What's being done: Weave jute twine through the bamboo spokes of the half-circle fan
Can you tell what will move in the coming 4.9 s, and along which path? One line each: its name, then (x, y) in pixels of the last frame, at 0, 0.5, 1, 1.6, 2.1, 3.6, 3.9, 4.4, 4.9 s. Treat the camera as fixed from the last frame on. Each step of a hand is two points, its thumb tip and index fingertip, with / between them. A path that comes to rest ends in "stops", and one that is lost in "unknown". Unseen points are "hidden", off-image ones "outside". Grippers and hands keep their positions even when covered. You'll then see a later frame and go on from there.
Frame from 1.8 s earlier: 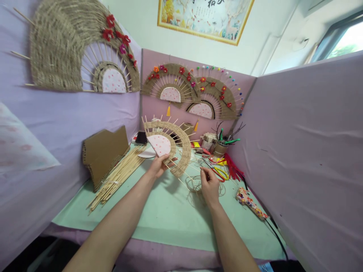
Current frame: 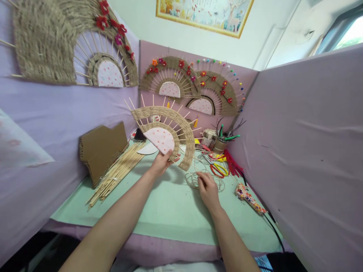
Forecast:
half-circle woven fan with bamboo spokes: (169, 134) (171, 135) (171, 138) (172, 140) (177, 143) (174, 143) (184, 146) stops
loose strand of jute twine: (199, 180) (204, 181) (205, 180) (199, 180) (201, 180) (207, 181) (214, 183) (209, 179) (209, 178)
left hand: (172, 149)/(171, 146) (175, 151)/(174, 147) (172, 149)/(174, 147) (173, 150)/(175, 149) (175, 152)/(176, 150) (173, 152)/(176, 150) (177, 155)/(183, 155) (177, 154)/(180, 154) (176, 154)/(179, 153)
right hand: (200, 178)/(195, 174) (194, 181)/(189, 174) (195, 180)/(189, 176) (203, 175)/(205, 183) (201, 176)/(202, 180) (196, 177)/(192, 180) (199, 176)/(199, 186) (203, 175)/(201, 181) (203, 176)/(201, 180)

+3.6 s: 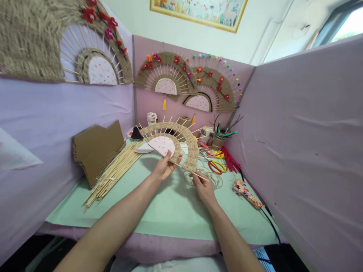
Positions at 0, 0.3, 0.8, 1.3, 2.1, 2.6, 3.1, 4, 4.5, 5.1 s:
half-circle woven fan with bamboo spokes: (171, 141) (181, 144) (180, 145) (180, 145) (176, 146) (175, 150) (181, 154) (176, 155) (172, 155) (177, 157)
loose strand of jute twine: (204, 178) (212, 180) (207, 176) (207, 175) (199, 178) (198, 177) (201, 177) (198, 178) (198, 177) (200, 180)
left hand: (170, 150)/(174, 148) (174, 153)/(180, 153) (174, 152)/(178, 151) (173, 152)/(177, 151) (170, 152)/(171, 149) (164, 150)/(168, 149) (168, 153)/(174, 155) (165, 151)/(167, 154) (159, 148)/(161, 153) (161, 151)/(166, 155)
right hand: (194, 175)/(190, 178) (197, 174)/(197, 183) (200, 173)/(199, 178) (200, 173)/(198, 177) (197, 175)/(198, 178) (200, 174)/(198, 175) (202, 172)/(200, 175) (199, 174)/(199, 176) (202, 174)/(201, 175) (202, 173)/(202, 176)

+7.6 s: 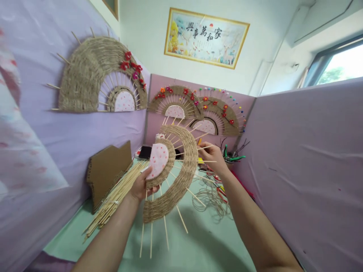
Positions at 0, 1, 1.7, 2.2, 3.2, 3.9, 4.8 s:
half-circle woven fan with bamboo spokes: (171, 170) (168, 181) (172, 190) (176, 187) (172, 200) (172, 206) (181, 201)
loose strand of jute twine: (210, 196) (209, 195) (215, 199) (213, 200) (215, 197) (219, 194) (192, 182)
left hand: (154, 168)/(161, 173) (153, 176)/(156, 182) (157, 182)/(158, 192) (160, 184)/(167, 181) (162, 180)/(171, 184) (164, 185)/(170, 189) (166, 186)/(172, 183)
right hand: (197, 149)/(197, 151) (206, 155)/(207, 156) (213, 159)/(213, 160) (203, 158)/(203, 160) (204, 159)/(203, 161) (215, 157)/(214, 157) (198, 155)/(196, 155)

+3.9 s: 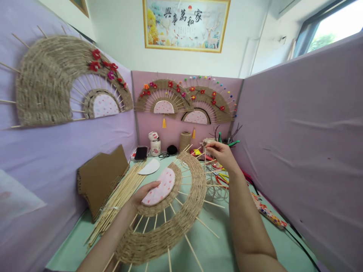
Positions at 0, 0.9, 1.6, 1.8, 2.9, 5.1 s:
half-circle woven fan with bamboo spokes: (171, 202) (178, 197) (181, 205) (180, 206) (181, 212) (180, 208)
loose strand of jute twine: (214, 184) (187, 176) (192, 175) (191, 176) (195, 178) hidden
left hand: (160, 184)/(168, 187) (161, 185)/(168, 180) (166, 187)/(170, 177) (166, 187)/(171, 178) (169, 191)/(174, 183) (166, 189)/(173, 182)
right hand: (207, 148)/(206, 148) (189, 149)/(188, 149) (196, 147)/(196, 148) (196, 147)/(196, 147) (203, 145)/(204, 143) unknown

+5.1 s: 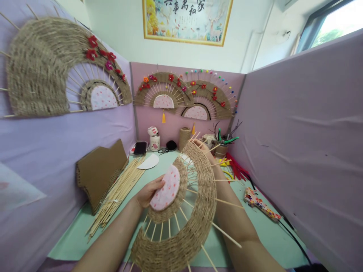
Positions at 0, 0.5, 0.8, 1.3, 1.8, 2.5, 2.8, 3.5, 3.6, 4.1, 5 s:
half-circle woven fan with bamboo spokes: (179, 201) (181, 202) (166, 178) (146, 146) (157, 145) (156, 149) (162, 150) (172, 162) (172, 164) (172, 168) (171, 167)
loose strand of jute twine: hidden hidden hidden (187, 187) (200, 189) (205, 184) (208, 184) (207, 180) (208, 180) (210, 184) (204, 184)

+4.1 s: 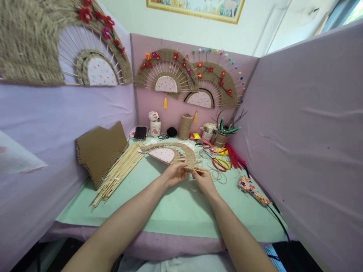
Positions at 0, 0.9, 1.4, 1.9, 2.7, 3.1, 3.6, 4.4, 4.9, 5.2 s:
half-circle woven fan with bamboo spokes: (171, 153) (170, 152) (172, 152) (181, 155) (181, 155) (181, 155) (182, 155) stops
right hand: (191, 169)/(189, 171) (210, 168)/(211, 167) (206, 167)/(206, 167) (205, 167)/(204, 170) (207, 167)/(210, 172) (209, 166)/(211, 170) (208, 167)/(209, 171) (209, 170)/(208, 171) (204, 168)/(205, 171) (208, 166)/(208, 168)

